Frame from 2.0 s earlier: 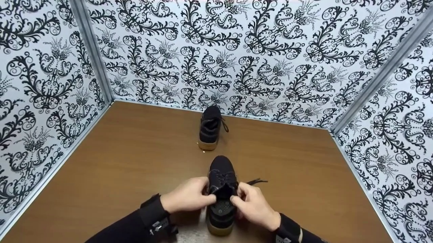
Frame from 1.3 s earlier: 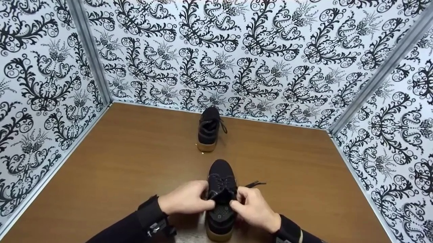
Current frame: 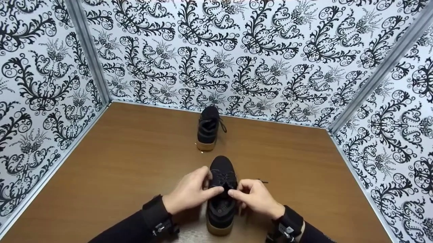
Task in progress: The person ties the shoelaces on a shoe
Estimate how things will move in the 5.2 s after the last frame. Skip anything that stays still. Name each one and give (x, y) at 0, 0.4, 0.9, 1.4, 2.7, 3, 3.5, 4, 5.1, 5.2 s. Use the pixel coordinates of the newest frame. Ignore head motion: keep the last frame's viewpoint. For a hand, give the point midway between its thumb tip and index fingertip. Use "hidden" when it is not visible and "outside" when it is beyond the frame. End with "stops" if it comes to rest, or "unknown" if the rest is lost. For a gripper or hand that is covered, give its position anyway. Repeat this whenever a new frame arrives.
left hand: (218, 187) (227, 186) (223, 188) (222, 186) (190, 150) (182, 148) (200, 173) (220, 181) (221, 177) (221, 176)
right hand: (235, 197) (235, 193) (230, 189) (230, 189) (247, 171) (257, 162) (245, 175) (235, 184) (237, 177) (238, 177)

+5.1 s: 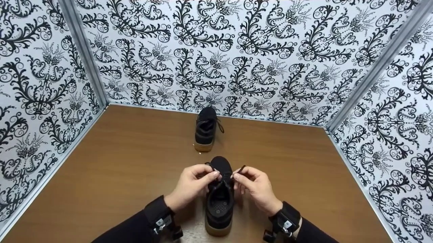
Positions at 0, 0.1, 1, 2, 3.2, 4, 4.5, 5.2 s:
black shoelace: (225, 178) (225, 178) (225, 173) (229, 168) stops
left hand: (218, 177) (218, 176) (222, 167) (230, 175) (230, 177) (227, 175) (225, 174) (224, 171)
right hand: (235, 177) (236, 177) (234, 168) (230, 165) (229, 165) (230, 158) (231, 159) (233, 164)

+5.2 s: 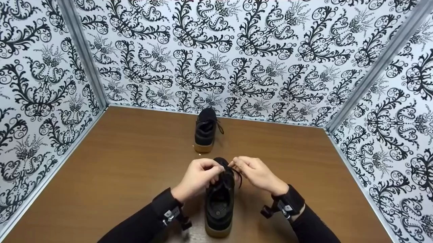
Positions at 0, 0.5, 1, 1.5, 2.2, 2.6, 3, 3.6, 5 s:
black sneaker with tan sole: (219, 197) (219, 197) (219, 197) (219, 197) (219, 197) (219, 197) (219, 197) (219, 197) (218, 187)
black shoelace: (229, 170) (227, 170) (226, 168) (227, 165) (229, 161) stops
left hand: (223, 172) (224, 171) (225, 169) (227, 167) (231, 163) (230, 161) (228, 160) stops

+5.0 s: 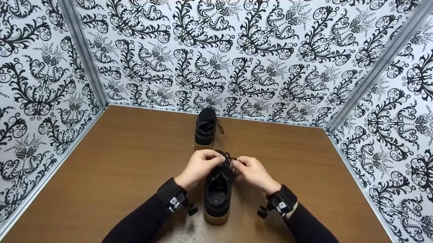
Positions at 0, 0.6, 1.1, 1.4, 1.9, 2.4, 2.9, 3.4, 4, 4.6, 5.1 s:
black shoelace: (228, 161) (227, 152) (225, 149) (225, 146) (222, 148) (223, 148) (223, 150) stops
left hand: (225, 161) (226, 154) (226, 151) (225, 149) (223, 150) (223, 151) (222, 150) (219, 150) (221, 150) stops
right hand: (234, 168) (238, 157) (237, 156) (236, 153) (233, 155) (229, 149) (228, 154) (229, 160) (223, 166) (229, 160) (237, 153)

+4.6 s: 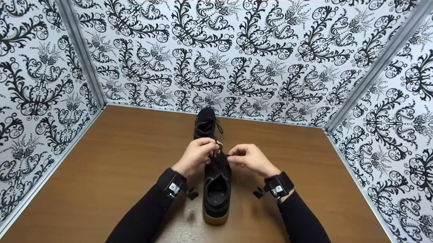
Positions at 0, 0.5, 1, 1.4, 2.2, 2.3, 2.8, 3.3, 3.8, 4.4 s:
black shoelace: (219, 153) (219, 152) (220, 151) (219, 160) (218, 167) (218, 167) (218, 169) (219, 169) (218, 173) (219, 174)
left hand: (220, 149) (219, 147) (215, 148) (207, 154) (202, 168) (203, 166) (211, 170) (202, 173) (195, 178) (190, 181)
right hand: (229, 160) (237, 153) (241, 151) (248, 157) (234, 169) (232, 170) (228, 172) (245, 171) (249, 177) (258, 179)

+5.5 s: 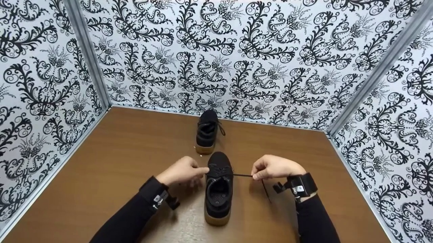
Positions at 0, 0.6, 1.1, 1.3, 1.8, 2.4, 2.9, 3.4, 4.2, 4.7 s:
left hand: (205, 176) (209, 175) (206, 158) (208, 157) (219, 163) (219, 158) (211, 155) (205, 177) (208, 170) (208, 170)
right hand: (255, 181) (254, 179) (255, 173) (254, 168) (254, 156) (255, 152) (255, 153) (254, 157) (247, 153) (239, 160)

